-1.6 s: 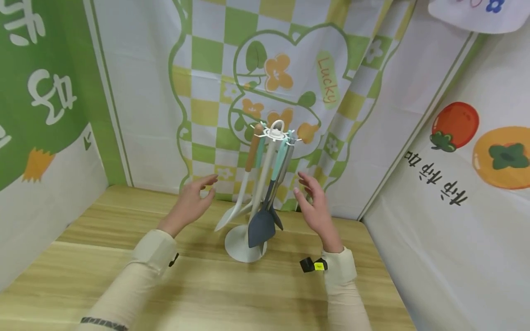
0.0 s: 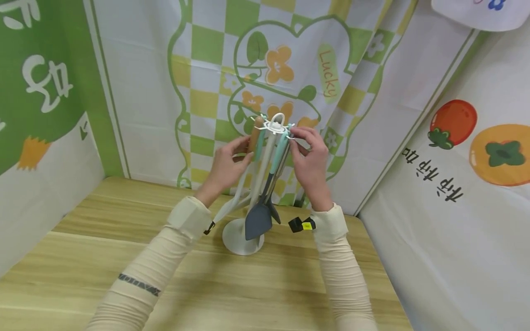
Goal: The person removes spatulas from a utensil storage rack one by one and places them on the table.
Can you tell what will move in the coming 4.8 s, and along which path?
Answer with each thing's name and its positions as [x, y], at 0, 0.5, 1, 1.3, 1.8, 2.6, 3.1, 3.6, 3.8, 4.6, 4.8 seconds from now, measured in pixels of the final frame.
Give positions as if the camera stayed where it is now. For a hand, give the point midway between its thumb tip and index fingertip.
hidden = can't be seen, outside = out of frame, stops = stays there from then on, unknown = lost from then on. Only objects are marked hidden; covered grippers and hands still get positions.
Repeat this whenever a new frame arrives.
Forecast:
left hand: [247, 146] [247, 148] [247, 148] [247, 149] [247, 149] [246, 149] [246, 149] [246, 149] [245, 148] [237, 144] [235, 144]

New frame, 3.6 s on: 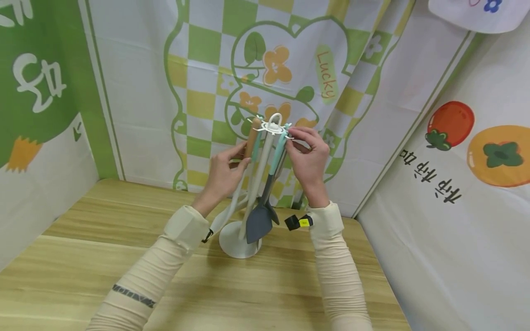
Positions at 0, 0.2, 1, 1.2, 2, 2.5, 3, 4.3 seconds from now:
white spatula with wooden handle: [238, 185] [238, 185] [232, 183] [231, 185] [224, 191] [218, 199] [213, 209] [203, 219]
left hand: [244, 150] [243, 149] [234, 145] [232, 145] [227, 152] [221, 161] [217, 169] [208, 178]

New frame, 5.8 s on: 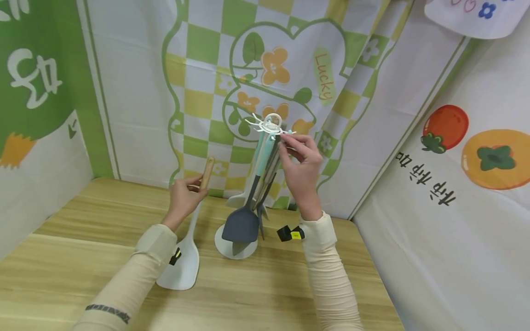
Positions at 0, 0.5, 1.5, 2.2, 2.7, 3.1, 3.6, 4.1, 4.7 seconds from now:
white spatula with wooden handle: [194, 222] [193, 224] [189, 228] [189, 231] [188, 233] [189, 236] stops
left hand: [199, 182] [198, 184] [193, 191] [193, 195] [192, 201] [193, 205] [192, 210] [191, 211] [188, 212]
right hand: [273, 141] [272, 142] [276, 139] [279, 138] [284, 137] [285, 135] [278, 133] stops

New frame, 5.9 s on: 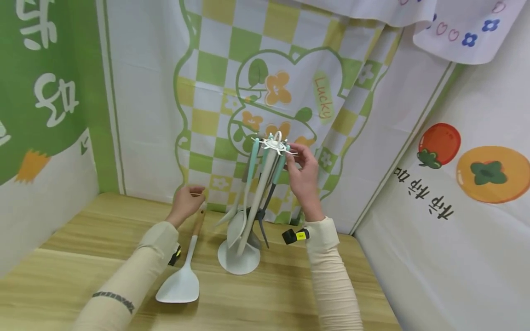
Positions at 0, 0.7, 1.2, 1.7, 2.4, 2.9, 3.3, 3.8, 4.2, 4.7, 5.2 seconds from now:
left hand: [199, 191] [227, 168] [242, 169] [247, 171] [250, 167] [248, 167] [247, 167] [247, 164] [245, 163] [242, 161] [239, 162]

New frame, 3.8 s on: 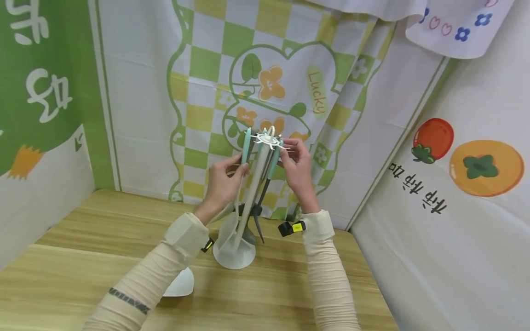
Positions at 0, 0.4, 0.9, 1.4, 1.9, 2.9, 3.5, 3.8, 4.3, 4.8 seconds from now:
white spatula with teal handle: [238, 193] [236, 193] [234, 193] [231, 193] [226, 198] [205, 204] [181, 205] [176, 210] [167, 215] [157, 220]
left hand: [240, 159] [238, 157] [235, 156] [233, 157] [229, 161] [206, 169] [188, 168] [183, 171] [177, 176] [170, 182]

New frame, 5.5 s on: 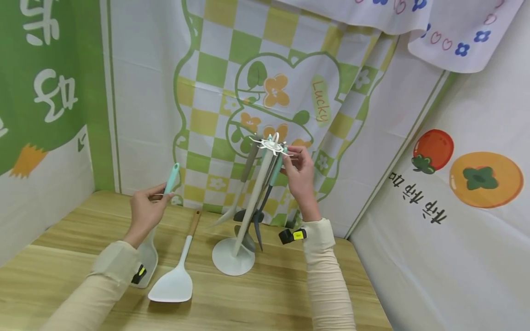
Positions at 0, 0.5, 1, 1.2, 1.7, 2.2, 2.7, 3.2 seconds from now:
white spatula with teal handle: [155, 227] [154, 229] [153, 230] [153, 231] [153, 233] [153, 236] stops
left hand: [166, 187] [165, 189] [164, 190] [163, 191] [162, 197] [163, 202] [164, 204] [163, 209]

